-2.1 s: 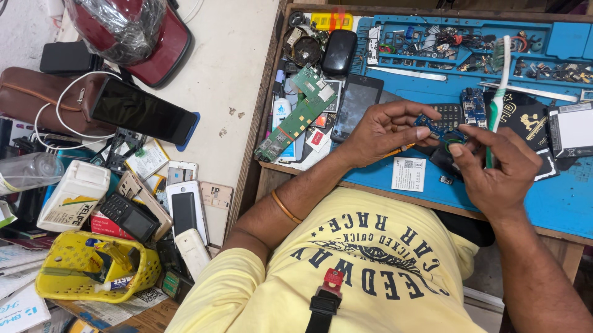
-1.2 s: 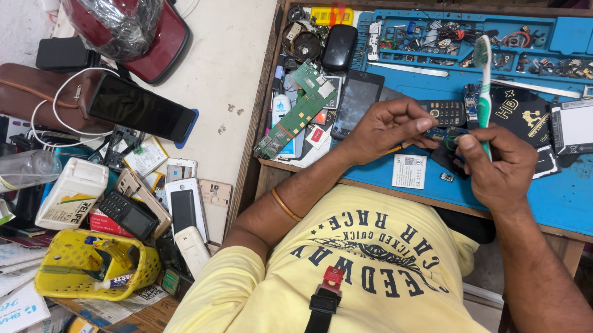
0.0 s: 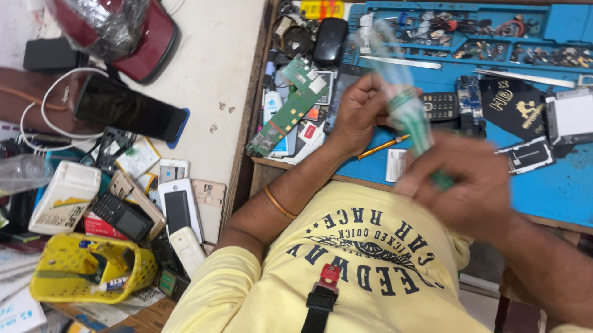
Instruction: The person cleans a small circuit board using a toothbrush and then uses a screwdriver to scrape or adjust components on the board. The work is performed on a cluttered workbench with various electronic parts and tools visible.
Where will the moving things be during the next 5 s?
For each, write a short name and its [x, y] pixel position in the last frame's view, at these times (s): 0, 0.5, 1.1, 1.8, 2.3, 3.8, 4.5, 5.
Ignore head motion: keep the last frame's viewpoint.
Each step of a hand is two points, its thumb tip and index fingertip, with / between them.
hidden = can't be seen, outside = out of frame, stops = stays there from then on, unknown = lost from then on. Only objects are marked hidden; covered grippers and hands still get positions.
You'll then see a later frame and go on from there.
small blue circuit board: [415, 114] [391, 100] [412, 91] [404, 79] [404, 75] [419, 107] [419, 100] [419, 99]
green and white toothbrush: [410, 111] [442, 97] [470, 86] [447, 87] [462, 96] stops
orange precision screwdriver: [385, 145] [385, 145] [385, 145] [385, 145] [380, 149] [451, 141] stops
left hand: [389, 91]/[393, 94] [390, 88]/[392, 91] [407, 104]/[413, 83] [399, 95]/[399, 62] [395, 91]/[397, 59] [412, 113]/[418, 99] [406, 110]/[414, 98] [406, 110]/[414, 100]
right hand: [402, 186]/[410, 185] outside/[390, 324] [448, 125]/[448, 113] [441, 129]/[445, 120] [388, 155]/[393, 145] [437, 137]/[450, 129] [438, 136]/[444, 129] [439, 136]/[443, 130]

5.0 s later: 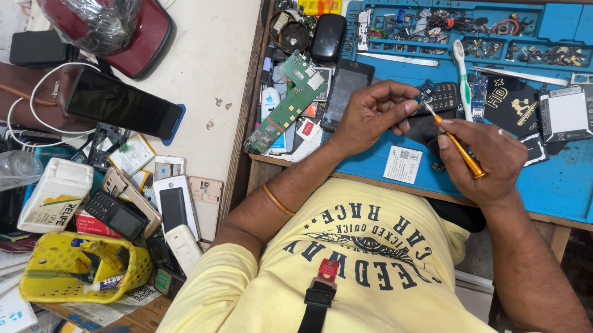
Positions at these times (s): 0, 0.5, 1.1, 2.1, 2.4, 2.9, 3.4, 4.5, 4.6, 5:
small blue circuit board: [422, 96] [419, 90] [421, 96] [411, 81] [420, 83] [423, 89] [430, 96] [444, 117] [441, 111] [432, 105]
orange precision screwdriver: [456, 142] [460, 143] [449, 142] [446, 143] [447, 143] [453, 144] [463, 142] [485, 134] [482, 138] [459, 141]
left hand: [409, 107]/[416, 97] [407, 105]/[414, 92] [411, 111]/[418, 91] [402, 97]/[410, 78] [405, 100]/[416, 86] [407, 104]/[418, 92] [412, 108]/[420, 101] [418, 124]/[429, 103] [415, 113]/[423, 93] [409, 104]/[415, 93]
right hand: [441, 134]/[446, 127] [448, 136]/[452, 127] [438, 135]/[442, 125] [435, 139]/[439, 125] [435, 139]/[440, 125] [440, 136]/[444, 129] [451, 137]/[454, 128] [470, 128]/[474, 120] [465, 131]/[470, 123] [445, 137]/[450, 126]

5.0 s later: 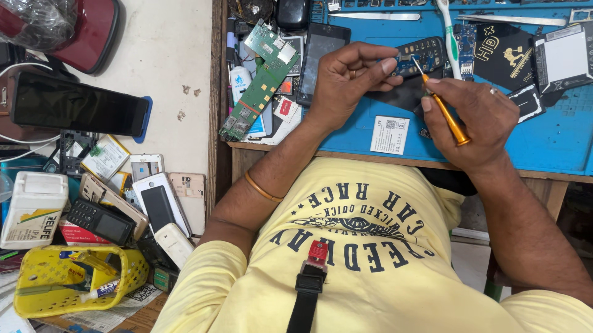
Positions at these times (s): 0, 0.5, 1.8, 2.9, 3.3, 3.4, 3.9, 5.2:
small blue circuit board: [411, 65] [414, 62] [413, 57] [415, 61] [404, 60] [402, 61] [400, 58] [430, 77]
orange precision screwdriver: [441, 104] [426, 113] [432, 112] [432, 112] [448, 103] [441, 106] [460, 107] [466, 91]
left hand: [386, 68]/[392, 53] [384, 64]/[387, 58] [384, 65]/[389, 54] [382, 62]/[391, 51] [376, 55]/[384, 47] [375, 55]/[384, 48] [373, 54]/[380, 47] [391, 80]/[410, 52]
right hand: [427, 99]/[432, 87] [419, 105]/[422, 92] [420, 106]/[423, 95] [421, 103]/[424, 94] [436, 95]/[441, 86] [431, 97]/[435, 86] [443, 96]/[443, 87] [437, 95]/[457, 71]

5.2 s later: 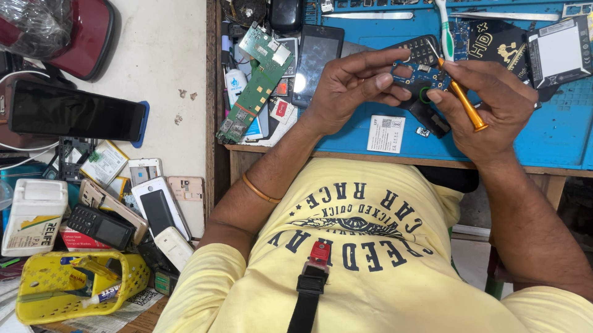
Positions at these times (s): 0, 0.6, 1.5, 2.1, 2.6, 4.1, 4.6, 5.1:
small blue circuit board: [422, 75] [422, 75] [426, 74] [422, 75] [415, 80] [391, 102] [391, 96] [395, 97]
orange precision screwdriver: [458, 88] [458, 88] [461, 84] [459, 87] [452, 91] [430, 110] [429, 104] [432, 103]
left hand: [383, 79]/[401, 51] [384, 79]/[401, 54] [388, 85]/[403, 59] [385, 81]/[400, 56] [382, 85]/[395, 65] unknown
right hand: [429, 93]/[448, 68] [430, 93]/[449, 69] [436, 87]/[452, 62] [435, 89]/[451, 66] [427, 95]/[443, 72] [409, 112]/[416, 85] [408, 113]/[417, 84] [411, 108]/[420, 81]

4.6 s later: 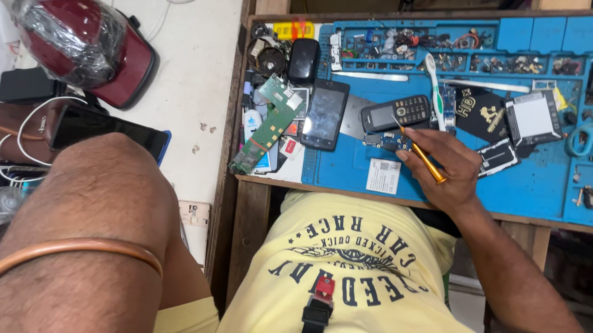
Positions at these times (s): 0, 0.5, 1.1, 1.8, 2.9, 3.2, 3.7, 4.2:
right hand: [401, 157]/[409, 134] [404, 154]/[411, 131] [404, 151]/[414, 130] [403, 148]/[413, 128] [403, 142]/[413, 121] [403, 141]/[413, 121] [400, 145]/[409, 123] [399, 146]/[407, 127]

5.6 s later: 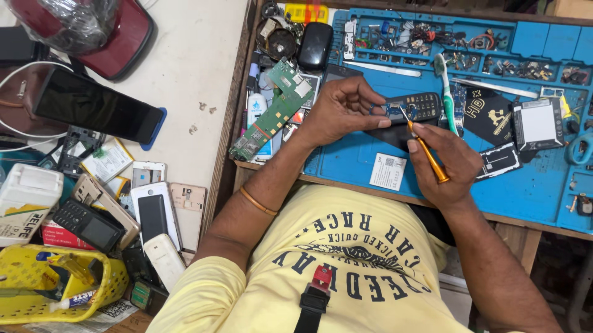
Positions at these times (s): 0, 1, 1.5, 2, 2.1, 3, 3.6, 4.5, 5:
right hand: [412, 140]/[418, 127] [400, 146]/[405, 131] [409, 141]/[414, 129] stops

